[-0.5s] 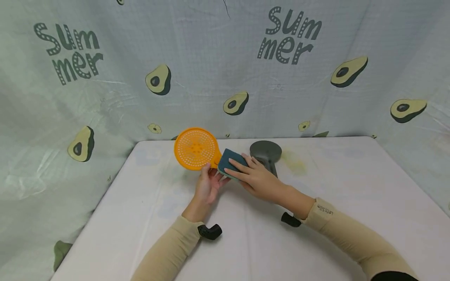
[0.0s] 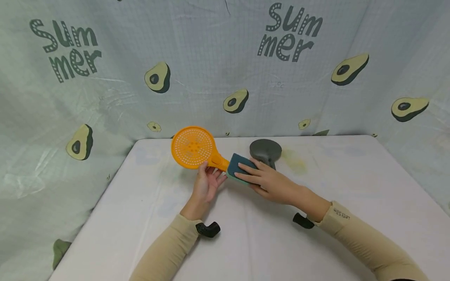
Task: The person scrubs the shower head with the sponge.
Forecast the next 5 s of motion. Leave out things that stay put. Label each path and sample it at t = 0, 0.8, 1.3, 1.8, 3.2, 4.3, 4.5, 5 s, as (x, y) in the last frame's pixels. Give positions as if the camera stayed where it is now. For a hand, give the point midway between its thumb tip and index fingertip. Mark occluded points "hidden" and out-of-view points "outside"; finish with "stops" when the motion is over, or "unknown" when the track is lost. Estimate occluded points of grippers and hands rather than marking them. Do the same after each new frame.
blue and green sponge: (243, 169) (235, 164) (245, 168) (227, 162) (243, 173) (252, 170) (246, 168) (233, 158)
right hand: (239, 181) (233, 175) (242, 179) (223, 174) (240, 185) (247, 169) (241, 169) (230, 155)

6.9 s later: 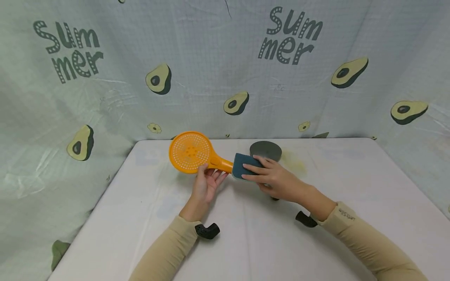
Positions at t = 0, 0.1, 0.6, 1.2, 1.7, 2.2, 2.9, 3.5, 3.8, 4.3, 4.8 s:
blue and green sponge: (248, 167) (243, 170) (249, 168) (252, 164) (253, 161) (255, 161) (255, 159) (252, 160) (246, 163) (240, 168) (242, 166)
right hand: (247, 181) (243, 183) (250, 181) (253, 175) (255, 171) (256, 168) (256, 168) (253, 169) (248, 172) (241, 181) (241, 178)

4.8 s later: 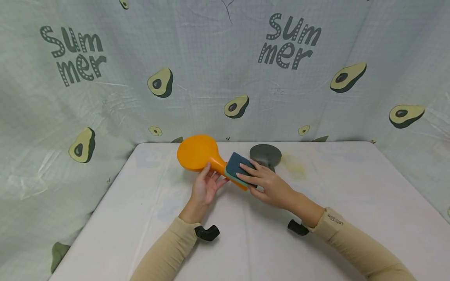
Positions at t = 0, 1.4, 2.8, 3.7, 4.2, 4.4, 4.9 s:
blue and green sponge: (241, 169) (229, 176) (251, 169) (248, 166) (235, 160) (236, 162) (231, 171)
right hand: (240, 181) (231, 189) (252, 167) (247, 165) (235, 164) (235, 171) (233, 183)

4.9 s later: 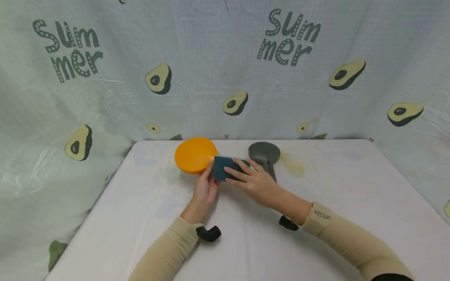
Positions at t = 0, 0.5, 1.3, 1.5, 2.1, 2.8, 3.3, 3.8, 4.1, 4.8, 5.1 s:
orange shower head: (207, 158) (201, 156) (203, 154) (205, 155) (205, 155) (203, 153) (197, 153) (187, 153) (181, 154) (159, 152) (156, 154)
blue and green sponge: (230, 169) (242, 170) (245, 162) (247, 163) (237, 168) (240, 166) (251, 153) (263, 147) (269, 145) (280, 145) (281, 145)
left hand: (208, 160) (200, 158) (200, 156) (202, 156) (202, 157) (204, 156) (195, 154) (184, 156) (180, 158) (156, 157) (149, 160)
right hand: (232, 181) (244, 183) (246, 163) (247, 165) (239, 181) (242, 179) (252, 165) (263, 158) (269, 155) (279, 152) (281, 152)

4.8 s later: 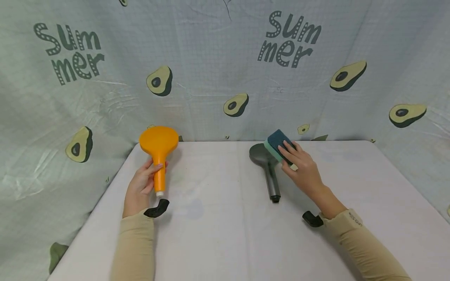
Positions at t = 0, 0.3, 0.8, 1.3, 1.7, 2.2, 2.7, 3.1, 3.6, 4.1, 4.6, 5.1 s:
orange shower head: (160, 153) (156, 155) (152, 162) stops
blue and green sponge: (280, 147) (281, 147) (286, 146) (288, 146) (294, 146) (302, 147) (314, 145) (319, 144) (319, 144) (317, 145) (315, 144) (313, 145)
left hand: (156, 158) (150, 161) (145, 168) (144, 169) (143, 169) (143, 169) (139, 165) (146, 153) (191, 150) (229, 157) (253, 171) (258, 171)
right hand: (279, 154) (281, 154) (286, 154) (287, 153) (291, 152) (297, 152) (310, 150) (314, 149) (315, 148) (313, 148) (310, 148) (308, 147)

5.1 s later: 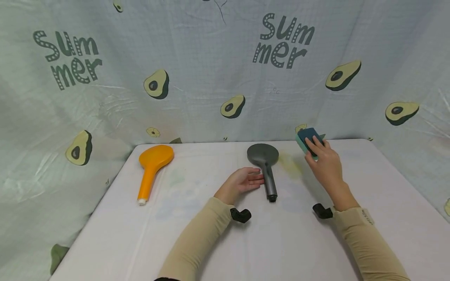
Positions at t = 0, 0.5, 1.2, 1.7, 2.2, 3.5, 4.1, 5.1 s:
dark gray shower head: (266, 164) (260, 163) (253, 165) (247, 158) (243, 158) (240, 155) (241, 155) (243, 158)
blue and green sponge: (309, 143) (306, 143) (304, 144) (294, 144) (275, 143) (251, 140) (249, 137) (252, 131)
left hand: (257, 171) (260, 174) (249, 177) (242, 173) (237, 172) stops
right hand: (305, 146) (302, 146) (299, 147) (290, 146) (271, 146) (250, 147) (245, 144) (249, 137)

